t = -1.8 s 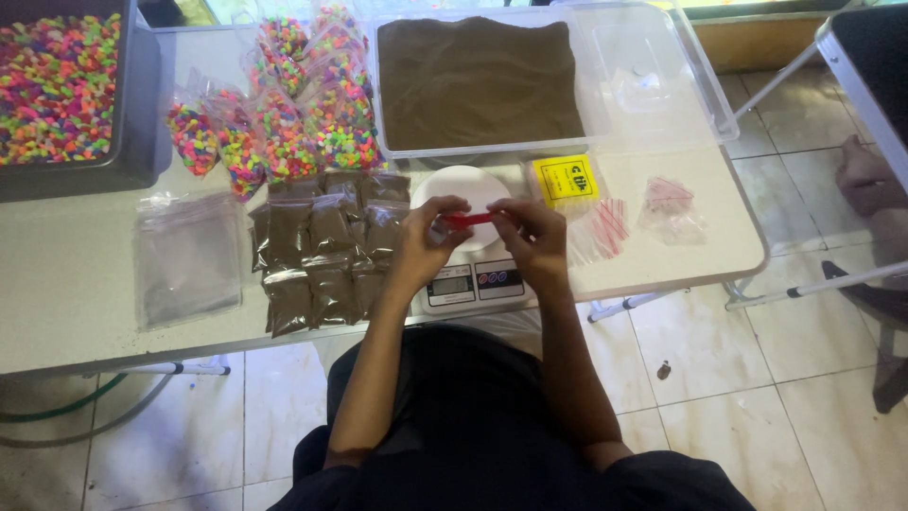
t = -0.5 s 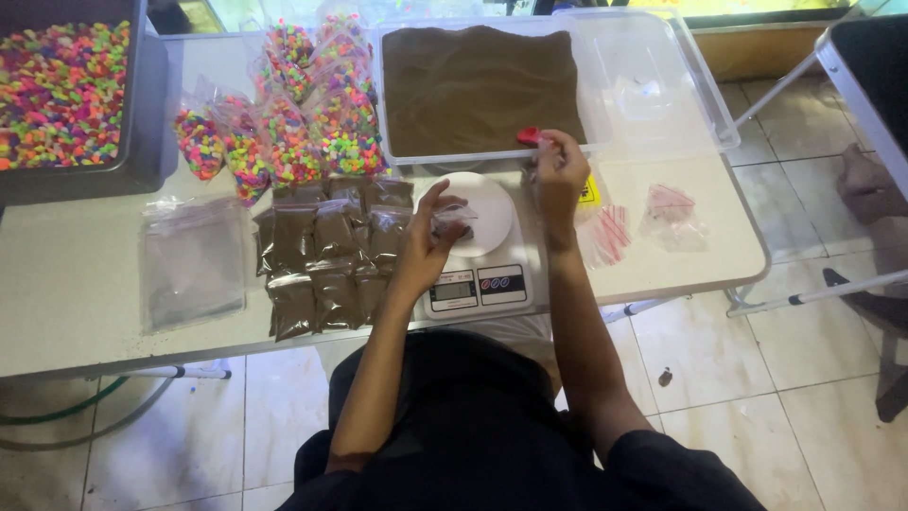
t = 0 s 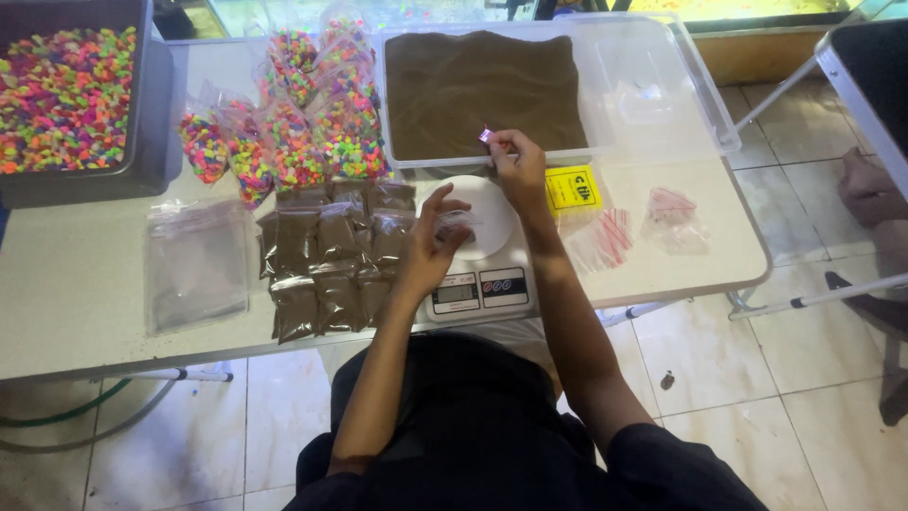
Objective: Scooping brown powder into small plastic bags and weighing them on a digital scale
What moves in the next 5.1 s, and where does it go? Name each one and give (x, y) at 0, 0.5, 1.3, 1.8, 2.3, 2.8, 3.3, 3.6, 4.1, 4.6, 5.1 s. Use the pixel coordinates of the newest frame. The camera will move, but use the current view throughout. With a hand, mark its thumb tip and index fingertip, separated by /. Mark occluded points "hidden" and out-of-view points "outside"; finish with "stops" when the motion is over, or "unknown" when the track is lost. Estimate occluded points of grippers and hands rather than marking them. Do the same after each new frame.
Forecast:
red plastic scoop: (490, 138) (504, 135) (514, 142) (499, 179) (486, 194) (466, 210) (479, 205) (476, 214) stops
small clear zip bag: (454, 229) (458, 223) (460, 199) (460, 206) (459, 206) (445, 220) (454, 218) (455, 221) stops
left hand: (469, 231)/(453, 187) (491, 224)/(458, 192) (484, 197)/(459, 170) (488, 202)/(458, 168) (494, 208)/(464, 171) (465, 236)/(448, 185) (468, 235)/(460, 187) (471, 225)/(460, 185) (461, 222)/(471, 190) (478, 224)/(472, 198) (483, 220)/(474, 203)
right hand: (492, 143)/(488, 138) (520, 144)/(515, 141) (539, 152)/(534, 145) (532, 180)/(527, 177) (498, 191)/(490, 178) (484, 203)/(482, 203) (498, 200)/(495, 200) (489, 206)/(486, 206) (487, 210)/(480, 215) (492, 212)/(487, 215) (492, 214)/(494, 213)

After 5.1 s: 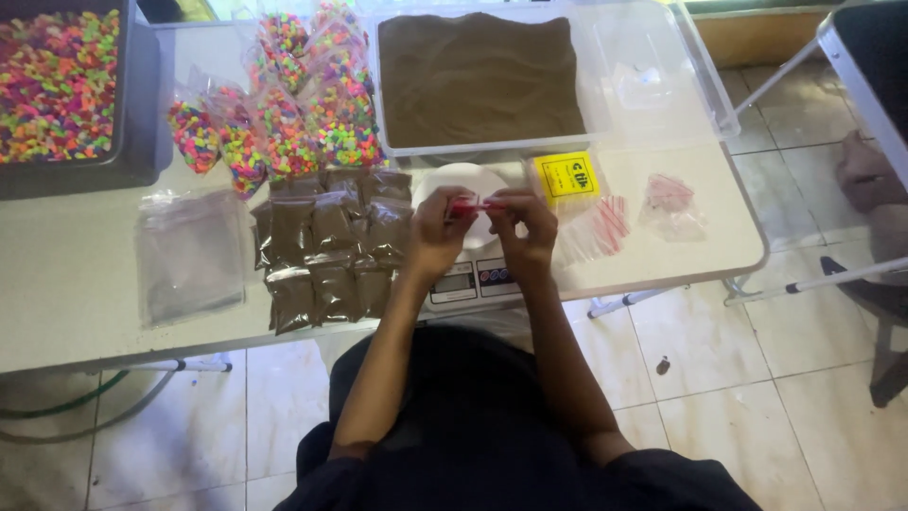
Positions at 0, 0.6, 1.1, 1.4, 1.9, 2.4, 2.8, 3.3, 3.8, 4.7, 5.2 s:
red plastic scoop: (475, 207) (503, 190) (503, 139) (477, 126) (457, 114) (488, 109) (497, 121) (495, 176) (491, 183) (469, 187) (500, 157)
small clear zip bag: (455, 214) (455, 207) (457, 203) (458, 198) (460, 202) (452, 201) stops
left hand: (481, 211)/(471, 193) (469, 204)/(464, 185) (476, 212)/(463, 173) (468, 214)/(457, 168) (469, 218)/(466, 174) (481, 212)/(452, 159) (478, 202)/(440, 155) (474, 201)/(429, 153) (481, 206)/(435, 157) (491, 231)/(444, 158) (457, 208)/(438, 159)
right hand: (490, 205)/(491, 204) (542, 188)/(545, 195) (523, 142)/(522, 134) (475, 131)/(481, 120) (456, 122)/(464, 108) (500, 126)/(508, 110) (512, 133)/(517, 121) (518, 186)/(520, 173) (508, 189)/(513, 170) (473, 181)/(472, 179) (530, 157)/(534, 168)

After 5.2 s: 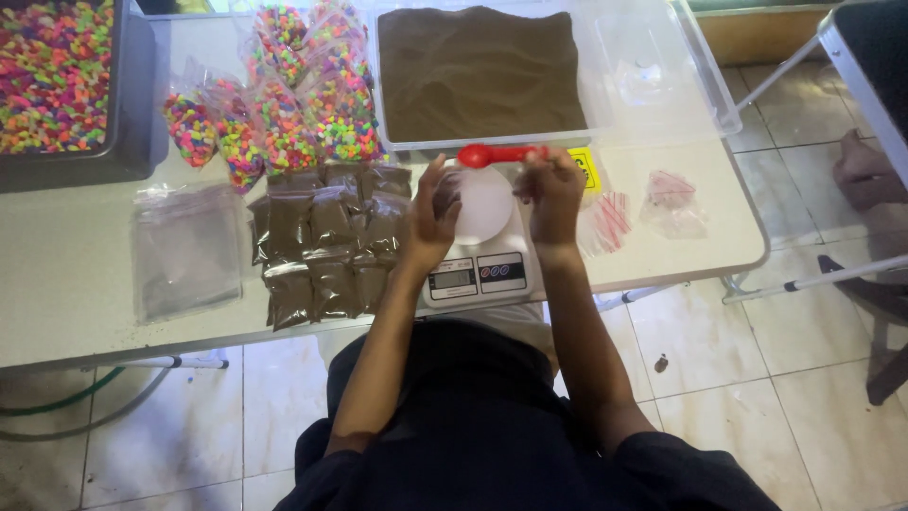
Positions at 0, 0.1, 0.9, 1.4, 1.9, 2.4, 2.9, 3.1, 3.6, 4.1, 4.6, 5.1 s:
red plastic scoop: (501, 153) (519, 135) (531, 63) (504, 93) (542, 85) (513, 102) (529, 79) (540, 74) (517, 96) (523, 88) (518, 93) (490, 140)
small clear zip bag: (447, 194) (448, 196) (445, 199) (452, 196) (457, 200) (454, 200) (459, 186) (458, 186) (455, 189) (454, 191) (452, 179) (450, 176)
left hand: (457, 204)/(439, 155) (456, 203)/(442, 155) (463, 201)/(444, 166) (469, 196)/(461, 164) (472, 201)/(467, 160) (482, 203)/(472, 161) (464, 183)/(471, 160) (468, 189)/(468, 154) (471, 190)/(467, 153) (487, 202)/(464, 151) (489, 180)/(447, 133) (489, 178)/(443, 130)
right hand: (531, 153)/(534, 164) (548, 138)/(551, 154) (538, 70)/(541, 73) (510, 97)/(514, 96) (555, 90)/(559, 79) (521, 106)/(520, 97) (540, 81)/(536, 79) (553, 84)/(553, 68) (527, 98)/(524, 91) (536, 94)/(528, 86) (530, 103)/(516, 90) (504, 140)/(492, 134)

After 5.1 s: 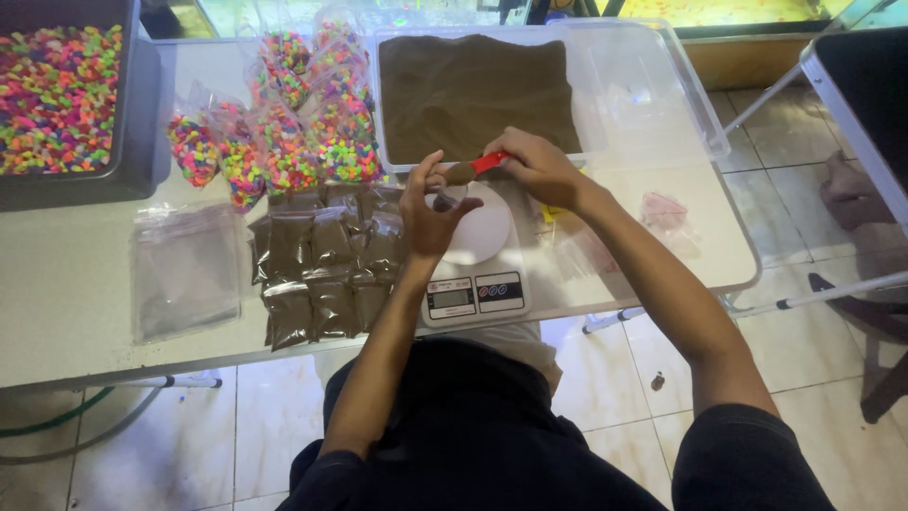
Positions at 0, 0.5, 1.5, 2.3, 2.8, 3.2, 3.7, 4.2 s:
red plastic scoop: (484, 163) (472, 181) (496, 129) (514, 143) (499, 145) (496, 138) (509, 121) (492, 136)
left hand: (483, 199)/(438, 153) (489, 204)/(442, 152) (464, 197)/(456, 167) (468, 199)/(454, 183) (465, 198)/(449, 182) (462, 198)/(461, 176) (463, 197)/(466, 177) (473, 203)/(454, 165)
right hand: (498, 163)/(486, 157) (492, 175)/(493, 173) (525, 128)/(515, 114) (516, 148)/(522, 136) (498, 146)/(509, 139) (499, 145)/(508, 133) (522, 136)/(522, 106) (505, 141)/(508, 126)

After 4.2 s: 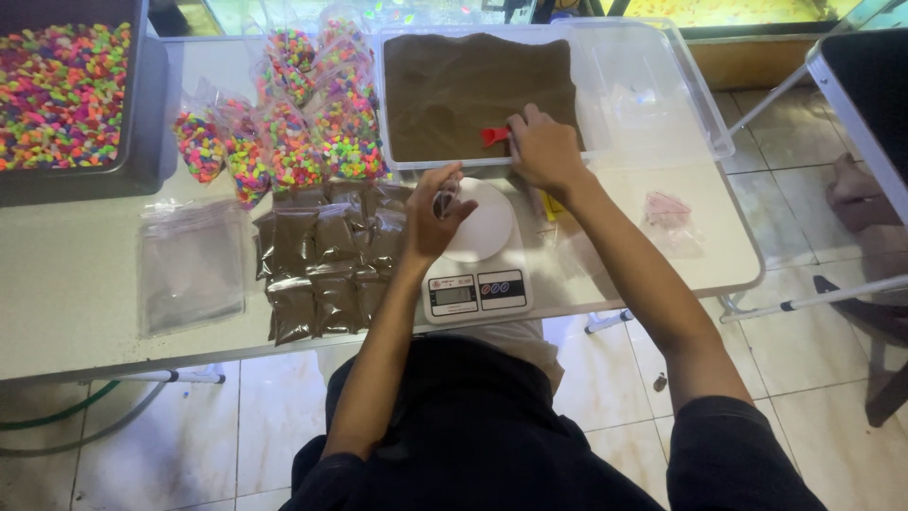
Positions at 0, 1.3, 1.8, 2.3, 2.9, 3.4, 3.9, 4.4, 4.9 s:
red plastic scoop: (497, 135) (495, 130) (482, 144) (472, 172) (470, 176) (469, 177) (461, 182) (464, 172) (527, 123)
left hand: (477, 201)/(458, 163) (477, 206)/(450, 159) (476, 205)/(431, 151) (476, 204)/(423, 150) (478, 206)/(419, 148) (479, 207)/(419, 149) (479, 207)/(423, 148) (471, 199)/(451, 166) (441, 192)/(446, 169)
right hand: (510, 140)/(513, 125) (506, 134)/(509, 129) (496, 146)/(494, 140) (483, 175)/(489, 165) (483, 180)/(490, 170) (482, 180)/(484, 168) (483, 177)/(487, 180) (478, 163)/(487, 167) (539, 120)/(544, 119)

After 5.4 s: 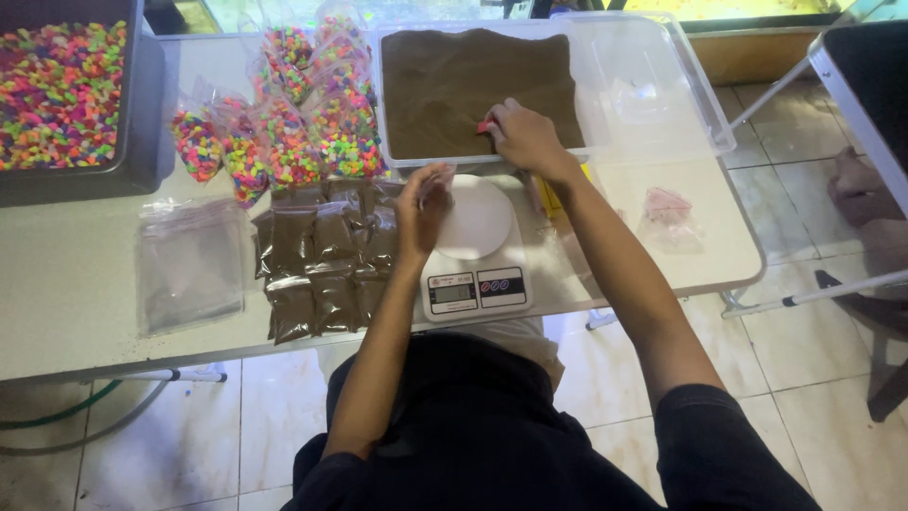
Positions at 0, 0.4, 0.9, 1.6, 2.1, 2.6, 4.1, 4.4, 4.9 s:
red plastic scoop: (487, 126) (501, 117) (511, 123) (518, 117) (497, 132) (497, 132) (488, 151) (483, 159) (476, 168)
left hand: (445, 184)/(445, 165) (465, 193)/(449, 163) (462, 193)/(451, 154) (467, 193)/(451, 154) (469, 200)/(462, 160) (474, 201)/(455, 156) (466, 192)/(432, 146) stops
right hand: (488, 126)/(492, 120) (507, 116)/(506, 114) (516, 127)/(515, 117) (534, 120)/(537, 116) (507, 133)/(512, 127) (503, 131)/(505, 127) (496, 153)/(498, 147) (490, 158)/(496, 151) (491, 172)/(493, 162)

